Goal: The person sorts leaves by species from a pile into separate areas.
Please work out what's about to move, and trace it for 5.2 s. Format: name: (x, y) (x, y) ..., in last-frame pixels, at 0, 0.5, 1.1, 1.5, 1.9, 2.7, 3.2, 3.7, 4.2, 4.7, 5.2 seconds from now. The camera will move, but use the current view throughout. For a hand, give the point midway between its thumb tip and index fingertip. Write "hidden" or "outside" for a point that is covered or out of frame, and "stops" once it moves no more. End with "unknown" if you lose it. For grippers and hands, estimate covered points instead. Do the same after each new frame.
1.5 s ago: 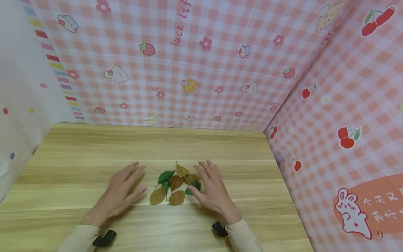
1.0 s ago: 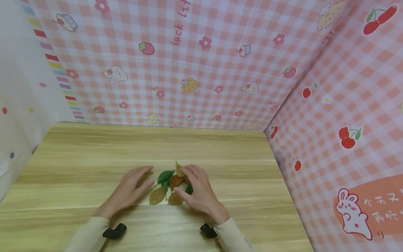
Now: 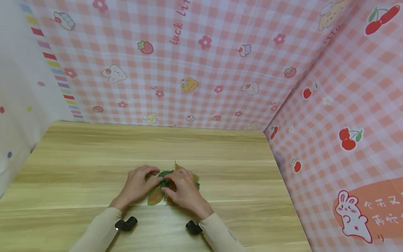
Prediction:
orange leaf: (156, 197) (153, 198) (153, 195) (159, 195) (163, 186) (185, 166) (198, 163) (204, 161) (207, 159) (213, 158) (211, 159)
right hand: (164, 181) (162, 183) (164, 185) (167, 185) (173, 182) (195, 168) (202, 166) (205, 165) (208, 162) (211, 162) (212, 162)

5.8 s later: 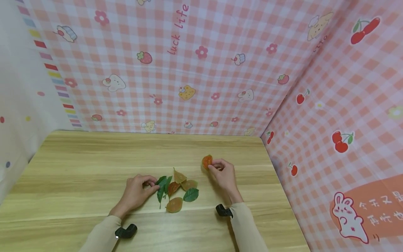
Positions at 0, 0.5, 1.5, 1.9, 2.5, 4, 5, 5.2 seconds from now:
broad green leaf: (161, 180) (161, 180) (161, 180) (161, 180) (157, 178) (106, 158) (83, 159) (84, 159)
left hand: (160, 182) (160, 183) (160, 182) (159, 182) (154, 179) (107, 164) (83, 164) (85, 164)

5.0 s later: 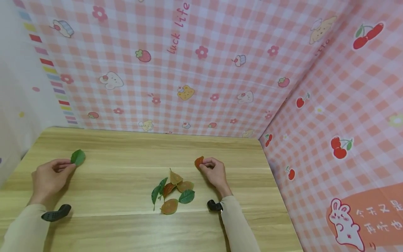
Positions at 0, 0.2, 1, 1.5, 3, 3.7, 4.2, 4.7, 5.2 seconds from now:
left hand: (78, 162) (80, 162) (80, 162) (80, 163) (71, 161) (117, 170) (139, 181) (152, 187) (158, 192)
right hand: (200, 163) (200, 163) (200, 163) (200, 162) (206, 159) (201, 169) (187, 183) (171, 199) (163, 207)

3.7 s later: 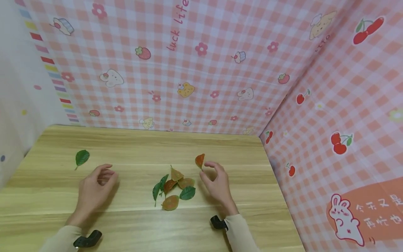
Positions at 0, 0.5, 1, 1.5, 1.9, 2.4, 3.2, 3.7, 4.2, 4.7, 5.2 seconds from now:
narrow green leaf: (156, 190) (156, 190) (156, 190) (157, 188) (157, 187) (158, 187) (152, 178) (148, 176) (145, 175) (139, 174) (127, 171)
left hand: (118, 167) (140, 178) (153, 184) (158, 189) (158, 191) (156, 190) (151, 183) (148, 180) (146, 180) (141, 179) (129, 176)
right hand: (201, 166) (187, 179) (172, 196) (164, 204) stops

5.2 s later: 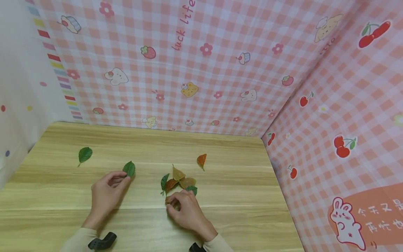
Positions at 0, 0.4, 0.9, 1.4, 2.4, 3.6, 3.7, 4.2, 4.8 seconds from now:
narrow green leaf: (129, 169) (116, 166) (102, 162) (99, 157) stops
orange leaf: (171, 202) (171, 201) (171, 201) (171, 201) (170, 201) (182, 185) (182, 185) (187, 179) (198, 173)
left hand: (131, 174) (117, 171) (101, 166) (98, 161) stops
right hand: (168, 202) (168, 201) (168, 202) (168, 201) (170, 202) (185, 187) (185, 185) (191, 181) (199, 177)

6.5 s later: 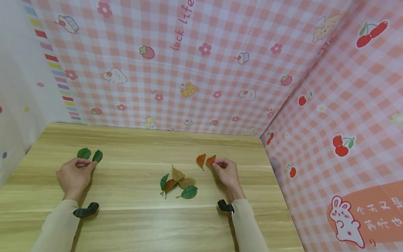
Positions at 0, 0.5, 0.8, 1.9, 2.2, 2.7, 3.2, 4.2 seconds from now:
left hand: (97, 160) (97, 160) (97, 160) (97, 160) (97, 160) (95, 161) (91, 165) (147, 174)
right hand: (212, 162) (211, 162) (212, 162) (211, 163) (211, 163) (212, 162) (216, 164) (190, 177)

